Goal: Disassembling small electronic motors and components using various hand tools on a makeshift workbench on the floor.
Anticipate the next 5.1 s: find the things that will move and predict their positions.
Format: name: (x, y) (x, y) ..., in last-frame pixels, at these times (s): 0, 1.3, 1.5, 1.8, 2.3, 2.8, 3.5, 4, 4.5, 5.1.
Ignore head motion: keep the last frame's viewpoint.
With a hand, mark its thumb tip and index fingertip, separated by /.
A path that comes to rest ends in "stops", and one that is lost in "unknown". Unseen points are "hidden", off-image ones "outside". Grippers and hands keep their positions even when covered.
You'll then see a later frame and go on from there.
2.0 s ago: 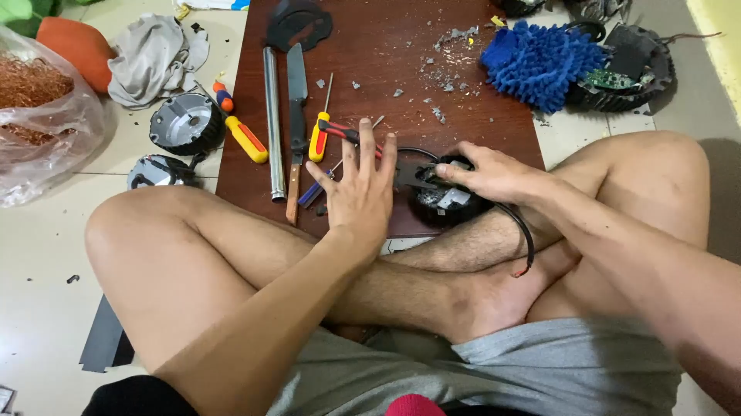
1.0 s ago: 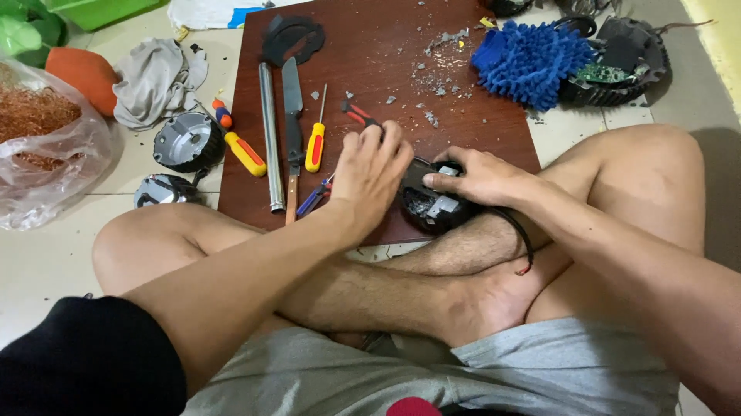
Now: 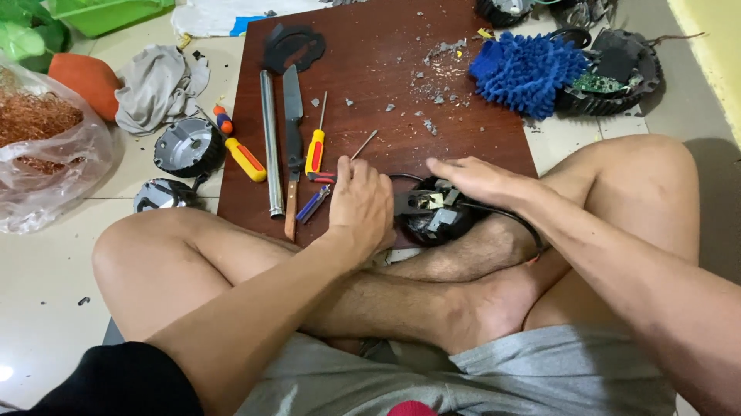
round black housing with circuit board and cables: (440, 210) (440, 154) (444, 153) (432, 168) (429, 177) (432, 169) (454, 163) (433, 180) (431, 187) (422, 205)
red and black pliers: (376, 203) (400, 215) (395, 214) (363, 215) (356, 196) (375, 221) (357, 200) (322, 217) stops
left hand: (381, 204)/(372, 189) (415, 217)/(414, 221) (411, 211)/(402, 217) (376, 216)/(362, 201) (364, 204)/(360, 187) (393, 225)/(363, 207) (374, 206)/(349, 194) (387, 199)/(372, 175) (421, 224)/(411, 207) (417, 237)/(407, 220)
right hand: (423, 161)/(437, 170) (437, 166)/(461, 135) (441, 162)/(462, 131) (438, 166)/(452, 145) (433, 168)/(445, 164) (439, 161)/(458, 157) (469, 155)/(492, 121) (425, 179)/(426, 175) (425, 197)/(420, 185) (429, 198)/(430, 187)

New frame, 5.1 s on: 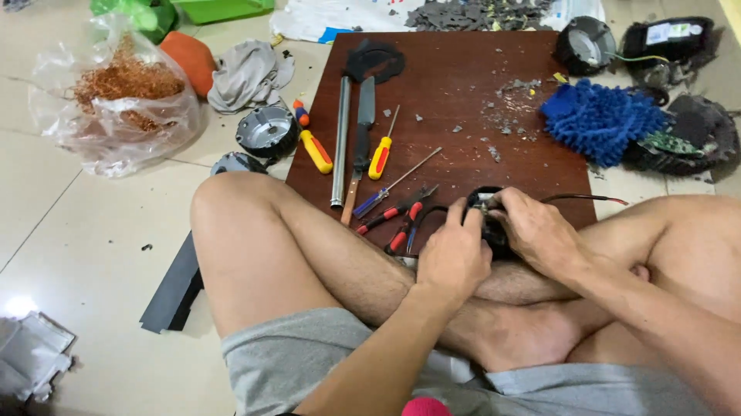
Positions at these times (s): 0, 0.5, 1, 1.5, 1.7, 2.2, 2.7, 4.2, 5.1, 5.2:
left hand: (483, 248)/(475, 231) (473, 246)/(467, 227) (466, 227)/(471, 207) (478, 231)/(470, 217) (479, 228)/(471, 218) (480, 225)/(461, 217) (479, 224)/(472, 210) (467, 209)/(455, 203) (451, 207)/(449, 214) (453, 207)/(450, 214)
right hand: (497, 215)/(500, 205) (487, 217)/(483, 205) (501, 224)/(482, 210) (498, 229)/(487, 208) (495, 221)/(506, 209) (491, 218)/(496, 197) (489, 210)/(492, 198) (493, 200)/(489, 193) (591, 139)/(591, 137) (651, 109)/(656, 106)

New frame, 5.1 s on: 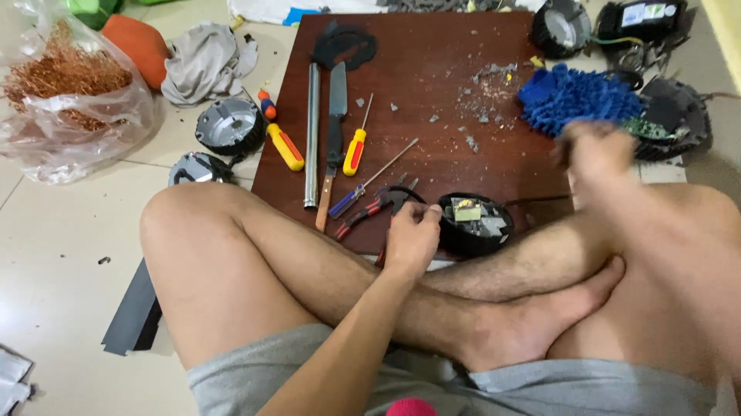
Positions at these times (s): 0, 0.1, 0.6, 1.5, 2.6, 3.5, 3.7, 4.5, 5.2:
round black housing with circuit board and cables: (475, 223) (475, 223) (469, 226) (483, 201) (484, 197) (468, 203) (464, 206) (459, 211) (454, 216)
red and black pliers: (381, 205) (381, 205) (381, 205) (380, 218) (386, 219) (414, 221) (406, 226) (413, 246) (414, 236)
left hand: (433, 210)/(432, 216) (435, 211)/(432, 217) (428, 224)/(428, 221) (381, 197)/(366, 208) (377, 228)/(363, 224) (422, 228)/(409, 209) (413, 237)/(401, 220) (405, 255)/(389, 227) (406, 257)/(392, 243)
right hand: (573, 132)/(574, 130) (633, 100)/(638, 97) (469, 225)/(467, 201) (491, 195)/(505, 183) (493, 185)/(503, 183) (471, 192)/(497, 196) (475, 208)/(479, 160) (455, 188)/(471, 186) (454, 183)/(469, 189)

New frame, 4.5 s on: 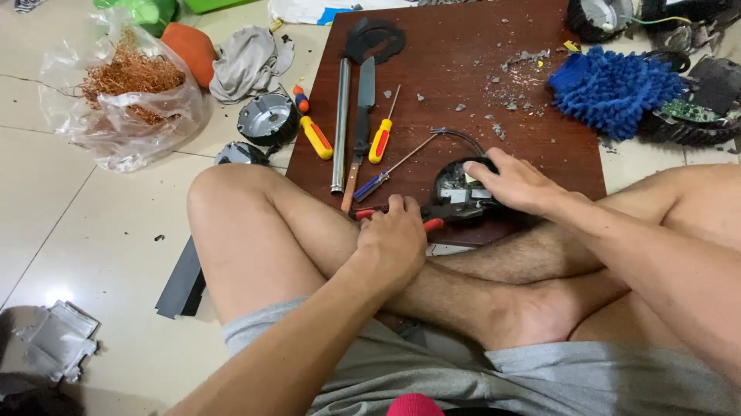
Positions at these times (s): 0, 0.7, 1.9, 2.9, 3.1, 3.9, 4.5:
round black housing with circuit board and cables: (469, 191) (465, 196) (483, 204) (499, 166) (486, 172) (483, 191) (483, 190)
red and black pliers: (419, 216) (421, 207) (436, 208) (398, 190) (392, 196) stops
blue-handled screwdriver: (393, 169) (393, 169) (393, 169) (393, 169) (392, 172) (457, 196) (442, 187)
left hand: (415, 231)/(401, 205) (416, 232)/(405, 220) (435, 220)/(426, 220) (399, 192)/(381, 174) (382, 191)/(370, 179) (447, 214)/(448, 216) (431, 198)/(433, 204)
right hand: (464, 167)/(483, 168) (464, 163)/(481, 172) (466, 173)/(490, 174) (532, 130)/(537, 141) (515, 134)/(527, 142) (504, 158)/(522, 163) (502, 144)/(513, 168)

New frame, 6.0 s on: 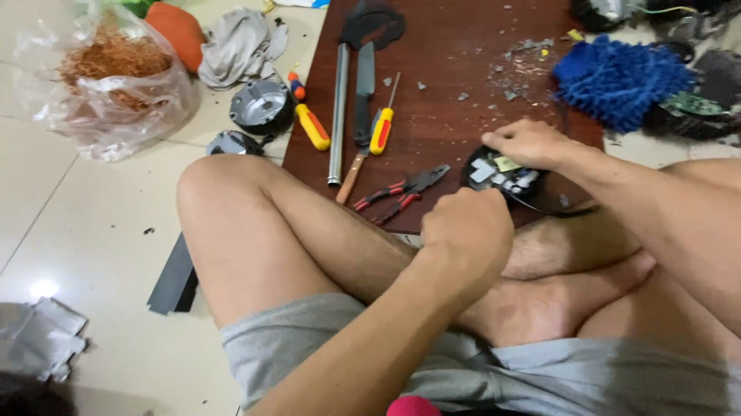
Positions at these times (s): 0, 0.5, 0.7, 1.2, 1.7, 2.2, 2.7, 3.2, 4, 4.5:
round black housing with circuit board and cables: (504, 176) (511, 171) (507, 169) (515, 165) (521, 178) (518, 189) (507, 195) (506, 198) (500, 199) (507, 198)
blue-handled screwdriver: hidden (500, 202) (498, 201) (494, 198) (468, 202) (466, 203) (464, 204) (470, 204) (472, 209) (475, 210)
left hand: (478, 230)/(480, 231) (493, 218)/(497, 223) (532, 237)/(532, 238) (481, 218)/(487, 205) (457, 206)/(443, 215) (476, 206)/(469, 216) (453, 203)/(441, 218) (460, 214)/(444, 223) (463, 207)/(439, 219) (468, 209)/(446, 226)
right hand: (485, 138)/(492, 144) (518, 131)/(528, 135) (519, 130)/(518, 140) (538, 123)/(542, 126) (500, 129)/(527, 146) (503, 141)/(529, 166) (487, 156)/(488, 165) (480, 160)/(503, 173) (470, 162)/(487, 182) (482, 157)/(495, 177)

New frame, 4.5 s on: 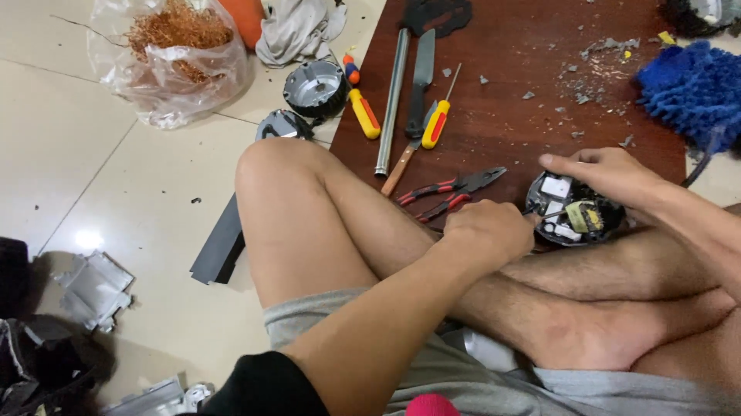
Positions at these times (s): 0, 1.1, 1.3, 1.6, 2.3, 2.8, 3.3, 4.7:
round black housing with circuit board and cables: (573, 208) (572, 200) (573, 200) (571, 198) (568, 198) (568, 178) (547, 175) (561, 174)
red and black pliers: (454, 191) (454, 191) (454, 191) (454, 191) (454, 191) (454, 191) (454, 191) (457, 165)
blue-handled screwdriver: (540, 220) (530, 220) (530, 220) (530, 220) (529, 216) (530, 192) (486, 194) (435, 137)
left hand: (533, 219)/(503, 234) (517, 220)/(505, 229) (518, 220)/(505, 231) (518, 220)/(504, 230) (522, 217)/(493, 226) (524, 187)/(488, 192) (492, 205)/(453, 206) (435, 185)/(421, 176)
right hand: (549, 162)/(560, 184) (576, 188)/(591, 167) (575, 190)/(589, 168) (583, 201)/(591, 162) (571, 230)/(593, 167) (556, 212)/(592, 145) (554, 190)/(588, 159) (603, 159)/(613, 155)

